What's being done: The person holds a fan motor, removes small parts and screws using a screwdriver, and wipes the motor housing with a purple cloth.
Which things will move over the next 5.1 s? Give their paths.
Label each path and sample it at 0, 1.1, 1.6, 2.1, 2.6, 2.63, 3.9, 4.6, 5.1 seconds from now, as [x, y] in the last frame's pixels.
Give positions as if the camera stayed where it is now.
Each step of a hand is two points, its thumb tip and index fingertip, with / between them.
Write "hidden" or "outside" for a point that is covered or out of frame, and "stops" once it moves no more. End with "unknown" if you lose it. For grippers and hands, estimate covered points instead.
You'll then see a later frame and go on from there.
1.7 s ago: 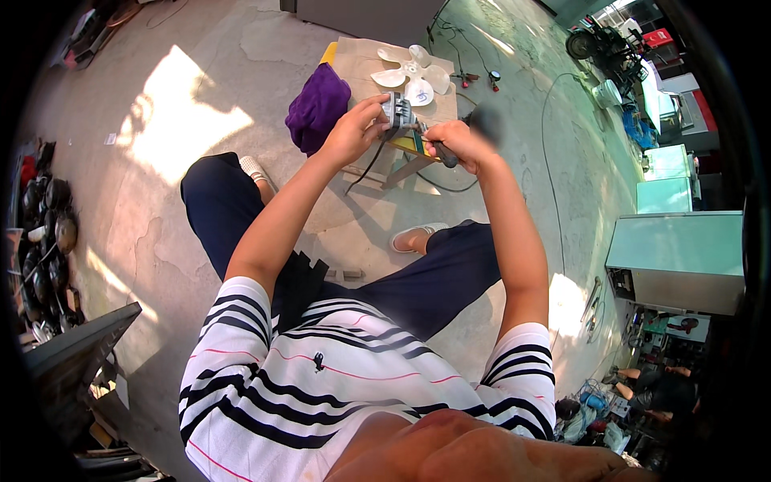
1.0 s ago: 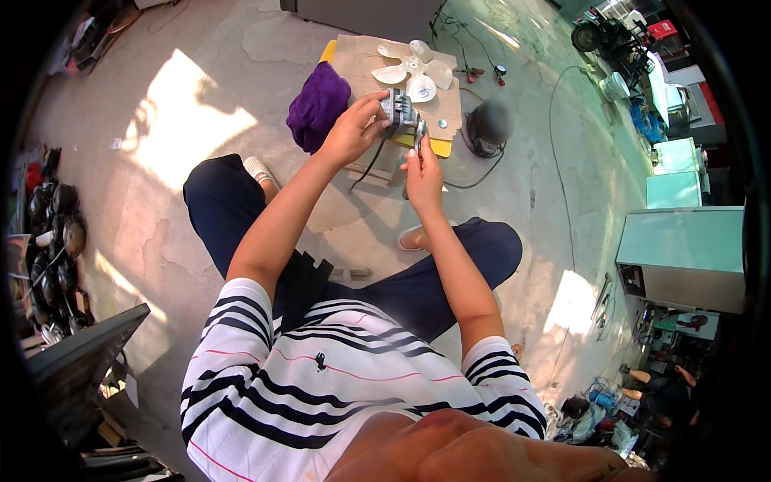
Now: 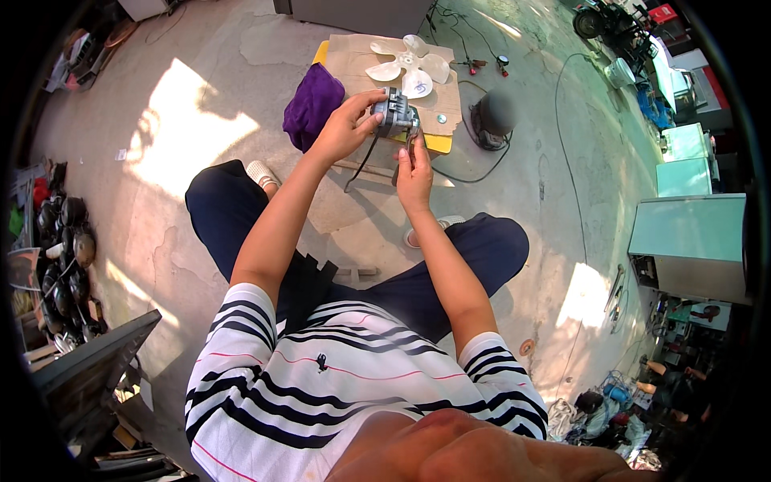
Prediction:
ratchet wrench with dark handle: [406, 153] [408, 162] [421, 157] [427, 152] [434, 145] [434, 144] [439, 151] [425, 194] [411, 204]
left hand: [379, 116]/[384, 96] [379, 118]/[385, 95] [380, 119]/[385, 93] [382, 119]/[385, 94] [384, 122]/[387, 95] [384, 122]/[387, 95] [384, 122]/[387, 94] [393, 140]/[398, 129] [396, 170]/[401, 148]
right hand: [402, 151]/[417, 130] [403, 156]/[416, 130] [416, 147]/[406, 139] [419, 153]/[409, 129] [418, 143]/[422, 126] [418, 143]/[423, 126] [423, 141]/[431, 136] [418, 192]/[410, 176] [408, 204]/[395, 193]

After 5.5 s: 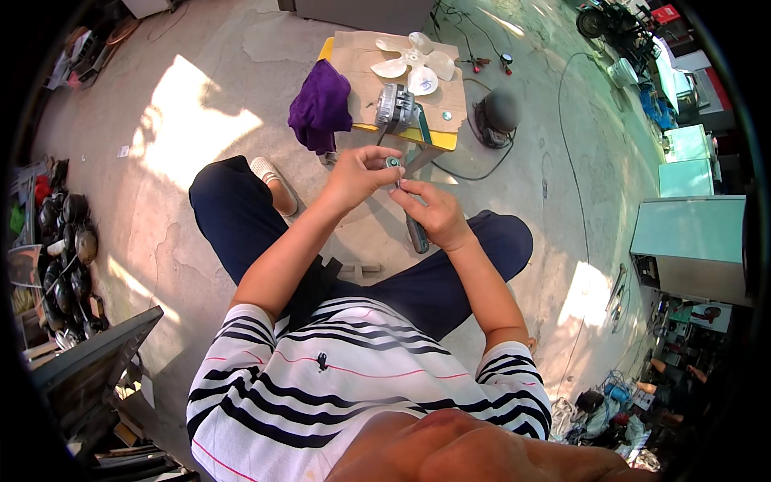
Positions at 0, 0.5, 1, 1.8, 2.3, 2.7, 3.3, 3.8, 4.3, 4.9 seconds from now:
ratchet wrench with dark handle: [408, 207] [408, 202] [437, 143] [429, 158] [423, 159] [425, 157] [444, 122] [439, 101] [440, 146] [427, 153]
left hand: [399, 173]/[398, 158] [401, 168]/[401, 187] [380, 104]/[371, 92] [389, 112]/[391, 86] stops
right hand: [405, 203]/[394, 194] [408, 207]/[401, 191] [429, 145]/[434, 133] [429, 156]/[423, 142] [422, 157]/[418, 145] [419, 154]/[419, 142] [428, 126]/[432, 120] [433, 96]/[427, 108] [425, 142]/[433, 135] [420, 149]/[421, 138]

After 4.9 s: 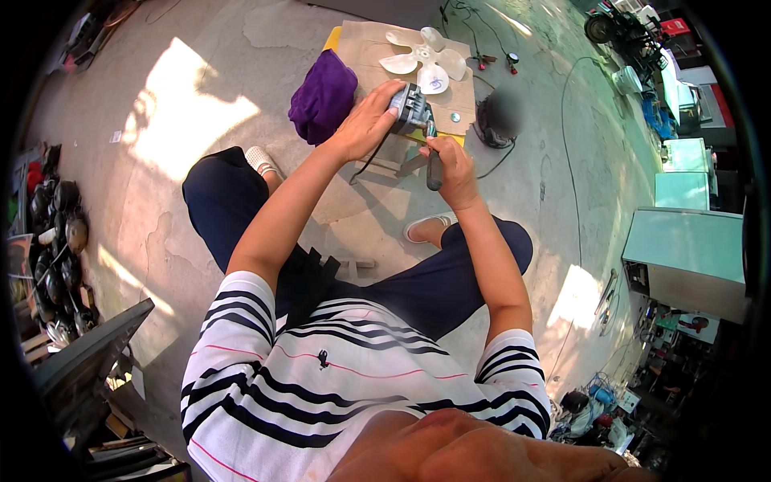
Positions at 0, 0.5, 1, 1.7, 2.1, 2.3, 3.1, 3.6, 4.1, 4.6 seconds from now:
gray metal fan motor: [408, 108] [408, 109] [408, 107] [409, 108] [409, 109] [411, 110] [391, 104] [395, 102] [400, 109] [402, 110]
ratchet wrench with dark handle: [434, 155] [447, 133] [446, 121] [457, 107] [454, 99] [454, 97] [448, 98] [427, 117] [448, 72] [445, 76]
left hand: [391, 111]/[400, 84] [392, 111]/[400, 84] [391, 112]/[400, 85] [393, 112]/[403, 87] [391, 113]/[401, 88] [392, 113]/[402, 88] [397, 127]/[381, 74] [396, 131]/[388, 77] [397, 137]/[393, 89] [397, 139]/[396, 88]
right hand: [426, 151]/[429, 140] [428, 134]/[438, 126] [424, 116]/[440, 117] [445, 93]/[440, 113] [444, 83]/[437, 113] [441, 81]/[436, 113] [440, 90]/[439, 98] [422, 121]/[431, 102] [438, 77]/[435, 83] [441, 72]/[431, 83]

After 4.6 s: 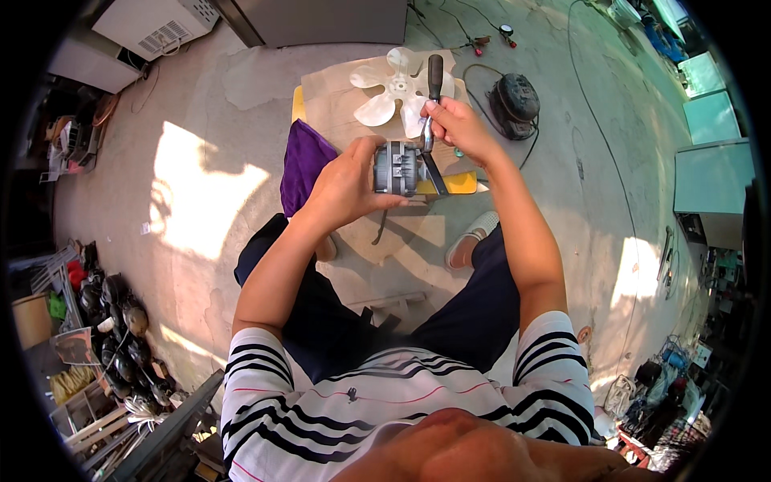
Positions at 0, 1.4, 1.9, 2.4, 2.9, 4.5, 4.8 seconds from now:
ratchet wrench with dark handle: [432, 104] [436, 103] [446, 104] [445, 156] [439, 174] [444, 170] [435, 184]
right hand: [426, 103]/[421, 116] [427, 110]/[426, 118] [433, 114]/[433, 116] [430, 161]/[433, 148] [422, 173]/[427, 156] [428, 167]/[429, 150] [429, 178]/[425, 163]

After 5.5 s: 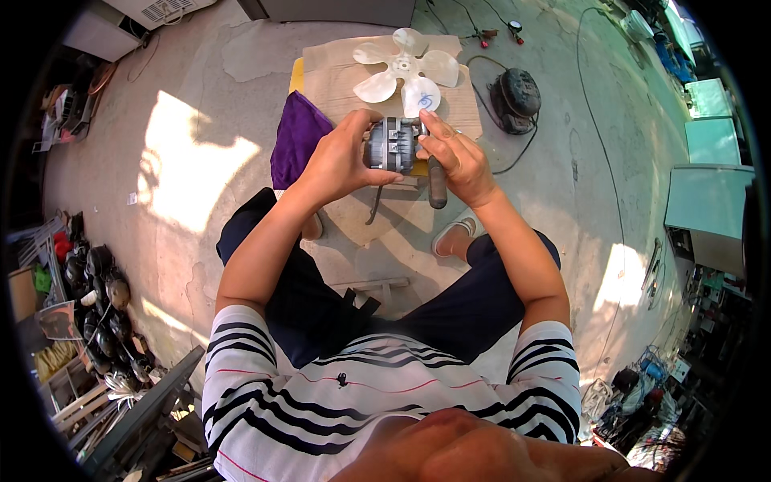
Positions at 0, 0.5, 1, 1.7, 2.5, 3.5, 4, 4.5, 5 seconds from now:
gray metal fan motor: [390, 145] [391, 144] [392, 144] [391, 143] [381, 138] [369, 126] [382, 124] [391, 124] [396, 133]
ratchet wrench with dark handle: [434, 166] [436, 151] [442, 121] [434, 91] [461, 101] [469, 109] [449, 131] [447, 164] [445, 183]
left hand: [394, 179]/[380, 120] [395, 178]/[380, 120] [396, 176]/[381, 120] [395, 175]/[378, 119] [387, 168]/[380, 105] [386, 111]/[361, 110] [395, 155]/[374, 89] [392, 156]/[393, 95] [383, 150]/[374, 102]
right hand: [421, 149]/[426, 137] [427, 142]/[426, 124] [428, 127]/[430, 115] [423, 101]/[426, 95] [452, 109]/[454, 106] [457, 119]/[457, 115] [435, 140]/[438, 128] [438, 161]/[442, 147] [431, 170]/[435, 161]

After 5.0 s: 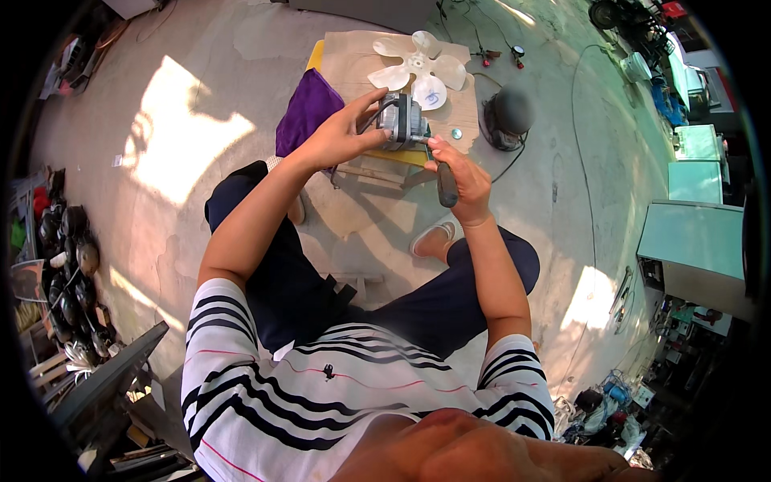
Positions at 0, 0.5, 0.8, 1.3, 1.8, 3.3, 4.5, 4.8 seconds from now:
ratchet wrench with dark handle: [442, 172] [450, 171] [451, 171] [446, 172] [448, 173] [446, 172] [439, 106] [456, 112]
left hand: [388, 135]/[384, 92] [388, 132]/[382, 91] [386, 131]/[383, 92] [390, 135]/[381, 90] [389, 138]/[384, 91] [379, 142]/[383, 130] stops
right hand: [429, 160]/[437, 149] [432, 160]/[438, 148] [429, 163]/[438, 151] [425, 161]/[437, 150] [426, 163]/[436, 151] [424, 160]/[436, 150] [430, 108]/[426, 112] [441, 120]/[437, 117]

